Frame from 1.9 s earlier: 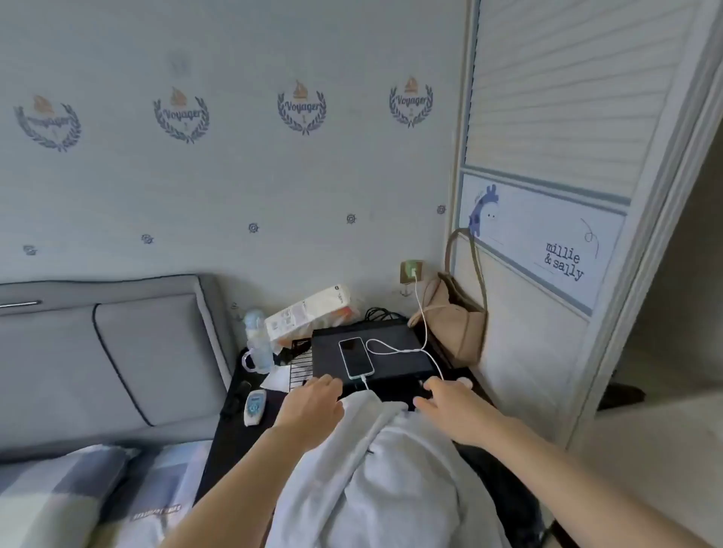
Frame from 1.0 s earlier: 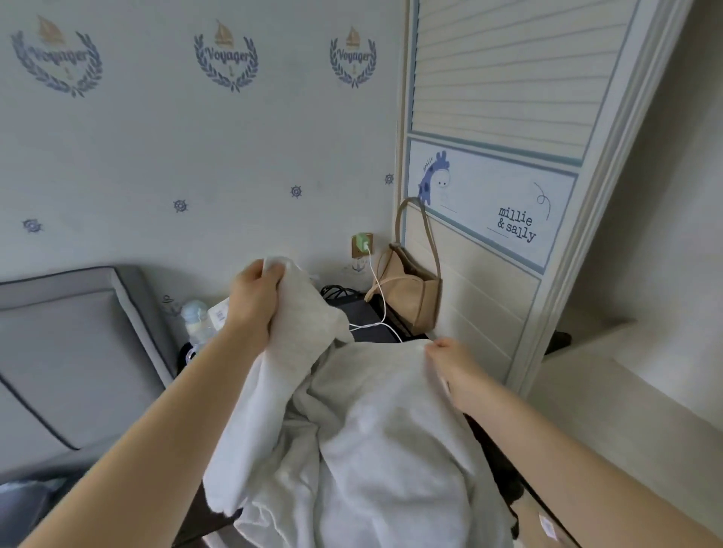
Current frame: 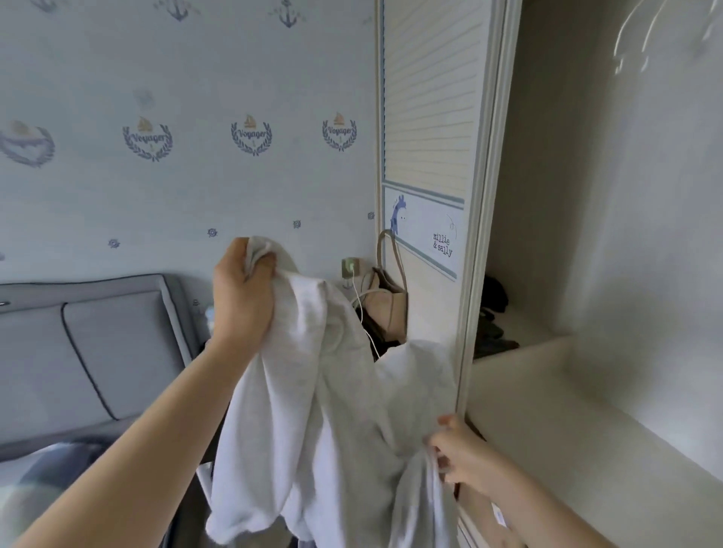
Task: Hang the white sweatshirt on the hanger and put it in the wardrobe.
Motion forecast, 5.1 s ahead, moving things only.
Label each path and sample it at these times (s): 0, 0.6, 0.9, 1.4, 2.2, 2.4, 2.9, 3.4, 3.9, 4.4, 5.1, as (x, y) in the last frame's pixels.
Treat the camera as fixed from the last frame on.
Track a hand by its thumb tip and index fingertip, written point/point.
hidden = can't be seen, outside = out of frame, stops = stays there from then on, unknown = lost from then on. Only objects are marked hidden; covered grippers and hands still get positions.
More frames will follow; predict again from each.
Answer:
white hooded sweatshirt with blue letters: (333, 418) (299, 455) (347, 427) (419, 397) (415, 417) (417, 426) (450, 403) (516, 474) (539, 503) (560, 478) (554, 360)
left hand: (266, 255)/(269, 266) (253, 359)/(262, 346) (319, 384)/(312, 376) (376, 291)/(374, 293) (465, 286)/(448, 283) (475, 324)/(462, 303) (392, 252)/(403, 249) (466, 359)/(459, 336) (460, 483)/(436, 491) (506, 330)/(519, 333) (531, 278)/(528, 242)
right hand: (424, 450)/(429, 431) (391, 371)/(391, 373) (377, 284)/(369, 281) (475, 293)/(473, 308) (464, 331)/(470, 336) (479, 334)/(482, 335) (582, 311)/(582, 316) (591, 305)/(576, 313) (643, 326)/(615, 332) (673, 472)/(703, 485) (685, 300)/(687, 295)

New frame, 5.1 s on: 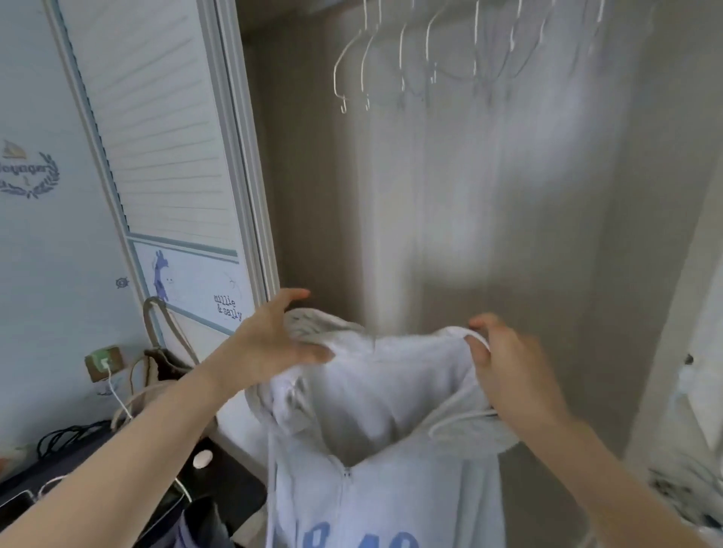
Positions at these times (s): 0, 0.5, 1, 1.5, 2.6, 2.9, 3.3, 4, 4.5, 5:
white hooded sweatshirt with blue letters: (384, 452) (380, 364) (389, 308) (403, 253) (402, 247) (391, 279) (379, 325) (372, 356) (356, 357) (365, 358)
white wire hanger: hidden outside outside outside outside outside (607, 78) (406, 240) (400, 249) (390, 285)
left hand: (331, 351)/(316, 304) (322, 287)/(318, 296) (363, 193)/(356, 189) (370, 146)/(365, 144) (377, 147)/(371, 148) (367, 171)/(363, 171) (367, 211)/(362, 209) (364, 241)/(359, 239) (354, 260)/(349, 255) (361, 261)/(358, 257)
right hand: (469, 333)/(466, 325) (430, 255)/(425, 252) (477, 229)/(490, 241) outside outside outside (604, 77)/(613, 77) (458, 225)/(432, 235) (458, 239)/(440, 256) (426, 281)/(412, 289)

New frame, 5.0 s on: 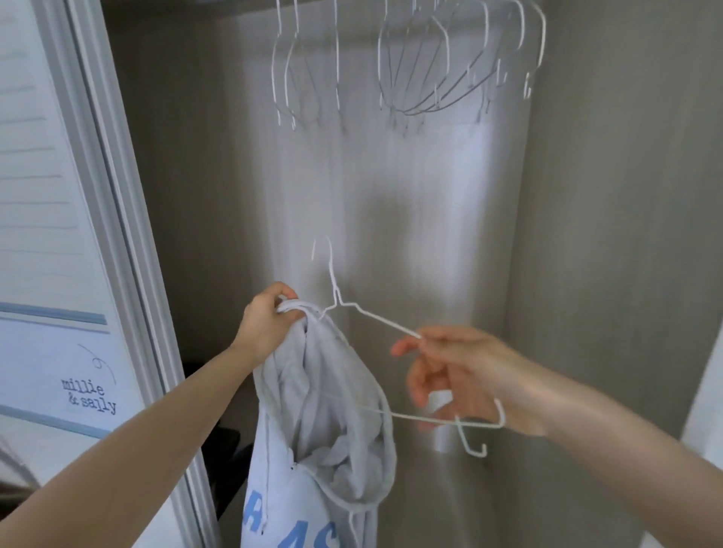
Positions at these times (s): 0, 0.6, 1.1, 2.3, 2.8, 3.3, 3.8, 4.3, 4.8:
white hooded sweatshirt with blue letters: (316, 441) (370, 481) (338, 463) (332, 471) (329, 476) (349, 487) (314, 424) (310, 431) (338, 452)
white wire hanger: (373, 364) (417, 431) (434, 418) (389, 432) (412, 433) (406, 418) (368, 288) (300, 295) (337, 302)
left hand: (297, 312)/(294, 308) (368, 328)/(370, 315) (313, 312)/(313, 300) (344, 340)/(358, 315) (337, 364)/(292, 365) (376, 352)/(359, 360) (308, 245)/(306, 234) (217, 263)/(228, 255) (291, 307)/(307, 309)
right hand: (414, 350)/(397, 362) (369, 361)/(387, 367) (408, 344)/(423, 372) (381, 359)/(385, 386) (416, 349)/(413, 378) (413, 333)/(414, 370) (335, 454)/(334, 443) (460, 378)/(440, 362) (348, 282)/(338, 251)

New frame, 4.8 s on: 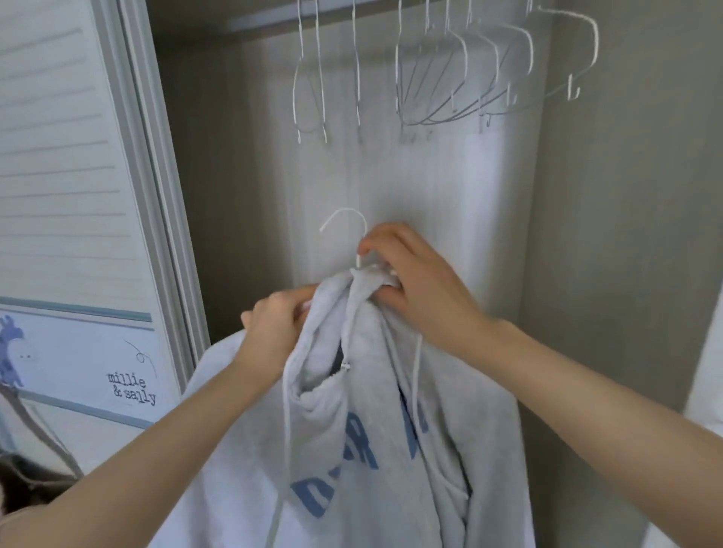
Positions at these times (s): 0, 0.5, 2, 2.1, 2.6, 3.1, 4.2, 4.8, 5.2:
white hooded sweatshirt with blue letters: (361, 435) (347, 425) (342, 415) (342, 419) (352, 405) (415, 364) (583, 295) (559, 288) (579, 270)
white wire hanger: (359, 299) (334, 295) (365, 280) (359, 282) (348, 263) (396, 241) (570, 80) (551, 42) (556, 74)
left hand: (317, 305)/(331, 307) (277, 263)/(297, 267) (286, 266)/(281, 280) (312, 281)/(287, 288) (287, 251)/(261, 276) (331, 248)/(335, 256) (602, 184)/(564, 124) (633, 224)/(595, 104) (631, 236)/(625, 117)
right hand: (370, 281)/(361, 253) (450, 280)/(451, 295) (412, 268)/(391, 265) (412, 263)/(388, 261) (451, 254)/(437, 249) (479, 222)/(469, 259) (592, 72)/(629, 83) (584, 35)/(599, 39) (597, 64)/(622, 61)

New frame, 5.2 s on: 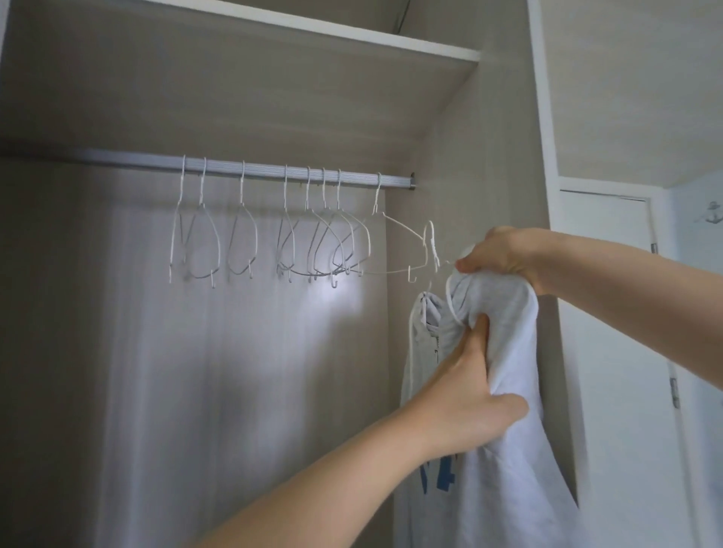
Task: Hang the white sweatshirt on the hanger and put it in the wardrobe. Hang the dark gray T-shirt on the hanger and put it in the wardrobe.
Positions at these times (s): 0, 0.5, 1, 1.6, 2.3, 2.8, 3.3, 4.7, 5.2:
white hooded sweatshirt with blue letters: (480, 424) (456, 387) (410, 329) (408, 340) (417, 388) (438, 456) hidden hidden hidden
white wire hanger: (436, 271) (427, 239) (412, 183) (402, 220) (409, 224) (409, 224) hidden hidden hidden
left hand: (521, 399)/(485, 307) (478, 342)/(475, 273) (410, 300)/(395, 258) (409, 322)/(409, 315) (409, 382)/(411, 360) (404, 463)/(397, 436) outside unknown
right hand: (455, 267)/(468, 268) (450, 233)/(452, 229) (417, 179)/(420, 177) (408, 221)/(412, 218) (438, 275)/(428, 241) (407, 387)/(407, 349) outside unknown

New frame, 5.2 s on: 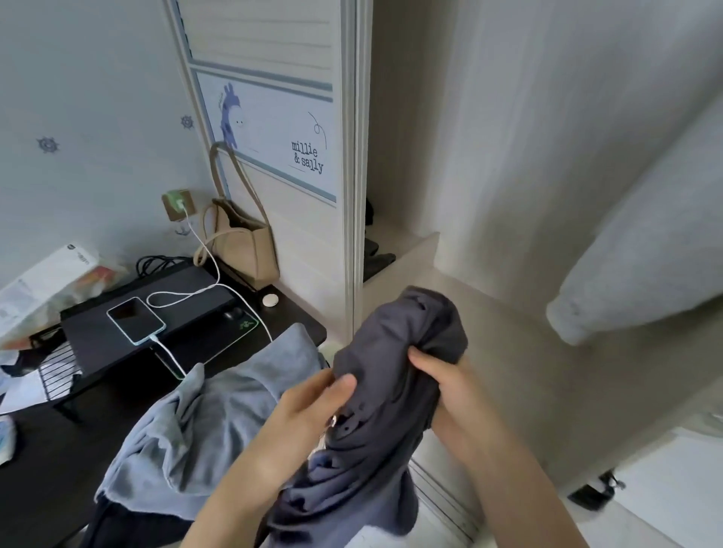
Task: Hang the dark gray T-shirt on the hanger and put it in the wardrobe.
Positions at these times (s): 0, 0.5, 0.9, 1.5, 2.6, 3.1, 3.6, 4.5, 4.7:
dark gray T-shirt: (373, 418) (399, 392) (403, 390) (400, 424) (430, 410) (456, 446) (508, 466) (494, 433) (493, 432)
left hand: (364, 382)/(372, 388) (281, 302)/(298, 297) (288, 274)/(310, 273) (380, 329)/(401, 342) (414, 316)/(424, 300) (463, 372)/(467, 344) (474, 432)/(482, 373) (471, 458)/(453, 455) (422, 430)/(425, 432)
right hand: (402, 348)/(396, 333) (452, 341)/(448, 357) (510, 350)/(519, 350) (429, 343)/(433, 366) (465, 379)/(468, 378) (489, 396)/(445, 383) (527, 421)/(496, 415) (531, 356)/(523, 328) (553, 361)/(544, 319)

